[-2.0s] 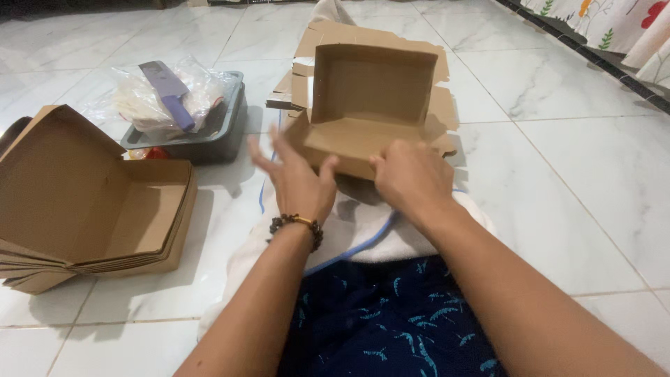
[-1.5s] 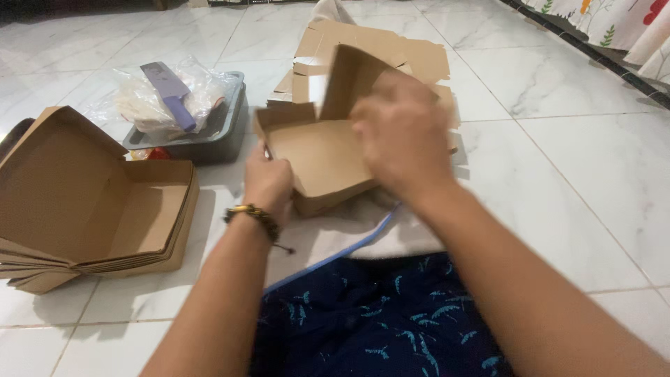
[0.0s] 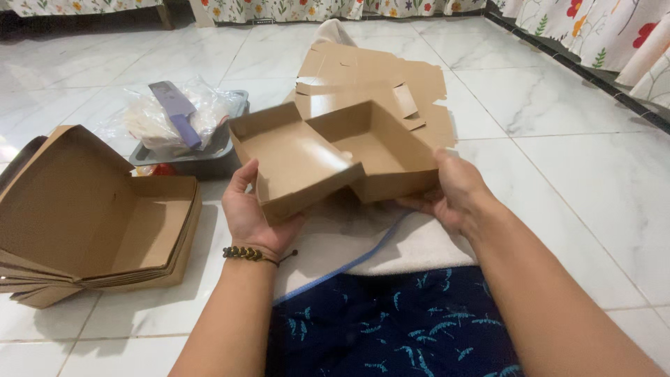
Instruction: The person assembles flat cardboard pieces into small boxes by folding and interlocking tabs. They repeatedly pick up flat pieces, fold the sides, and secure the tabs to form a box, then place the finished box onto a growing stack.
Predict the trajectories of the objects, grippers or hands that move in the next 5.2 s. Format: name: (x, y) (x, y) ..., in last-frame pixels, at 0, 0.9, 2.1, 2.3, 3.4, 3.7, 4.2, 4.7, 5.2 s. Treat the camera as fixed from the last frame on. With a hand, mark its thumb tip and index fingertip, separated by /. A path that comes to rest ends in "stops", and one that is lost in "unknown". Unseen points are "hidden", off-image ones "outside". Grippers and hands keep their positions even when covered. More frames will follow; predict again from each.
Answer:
brown cardboard clamshell box: (335, 155) (335, 156) (335, 160) (339, 159) (308, 161) (299, 156) (297, 145) (368, 132) (565, 194)
left hand: (251, 160)/(283, 143) (297, 154)/(288, 129) (325, 181)/(284, 122) (330, 183)/(292, 119) (296, 176)/(270, 132) (274, 179)/(255, 149) (214, 139)/(256, 151) (280, 121)/(298, 129) (382, 151)/(388, 160)
right hand: (434, 147)/(417, 158) (372, 141)/(352, 155) (366, 116)/(374, 127) (367, 109)/(369, 118) (340, 156)/(359, 181) (310, 166)/(325, 188) (323, 197)/(299, 184) (416, 205)/(393, 198) (523, 212)/(509, 207)

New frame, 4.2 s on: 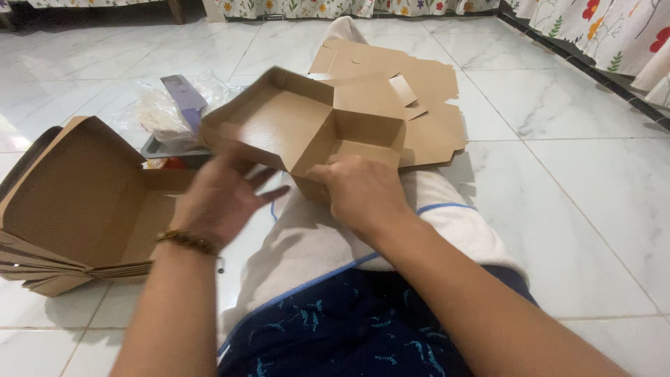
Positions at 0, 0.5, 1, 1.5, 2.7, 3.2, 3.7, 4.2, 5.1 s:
brown cardboard clamshell box: (312, 131) (381, 121) (577, 189) (574, 209) stops
die-cut brown cardboard box blank: (382, 105) (382, 105) (382, 105) (396, 121) (383, 128) (351, 135) (368, 124) (371, 115) (338, 109)
left hand: (228, 127)/(267, 140) (291, 112)/(308, 120) (392, 143)/(397, 154) (372, 159)/(368, 148) (354, 167)/(343, 167) (411, 134)/(388, 141) (375, 146)/(367, 145) (372, 148)/(373, 144) (371, 150)/(362, 153)
right hand: (333, 187)/(310, 174) (425, 198)/(402, 190) (533, 208)/(518, 202) (471, 170)/(479, 135) (428, 157)/(434, 156) (379, 176)/(381, 158) (390, 161)/(380, 168) (389, 158)/(393, 165) (382, 162)/(386, 158)

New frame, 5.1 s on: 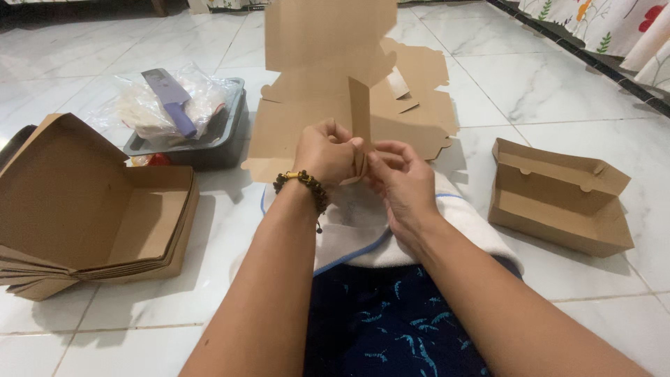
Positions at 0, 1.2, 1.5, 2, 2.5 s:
die-cut brown cardboard box blank: (319, 94) (303, 100) (308, 101) (322, 107) (344, 120)
left hand: (360, 139)/(352, 142) (373, 132)/(367, 149) (383, 146)/(376, 160) (359, 144)/(355, 131) (373, 150)/(369, 153)
right hand: (372, 151)/(376, 147) (404, 144)/(383, 168) (402, 145)/(390, 168) (417, 133)/(405, 158) (399, 144)/(402, 142)

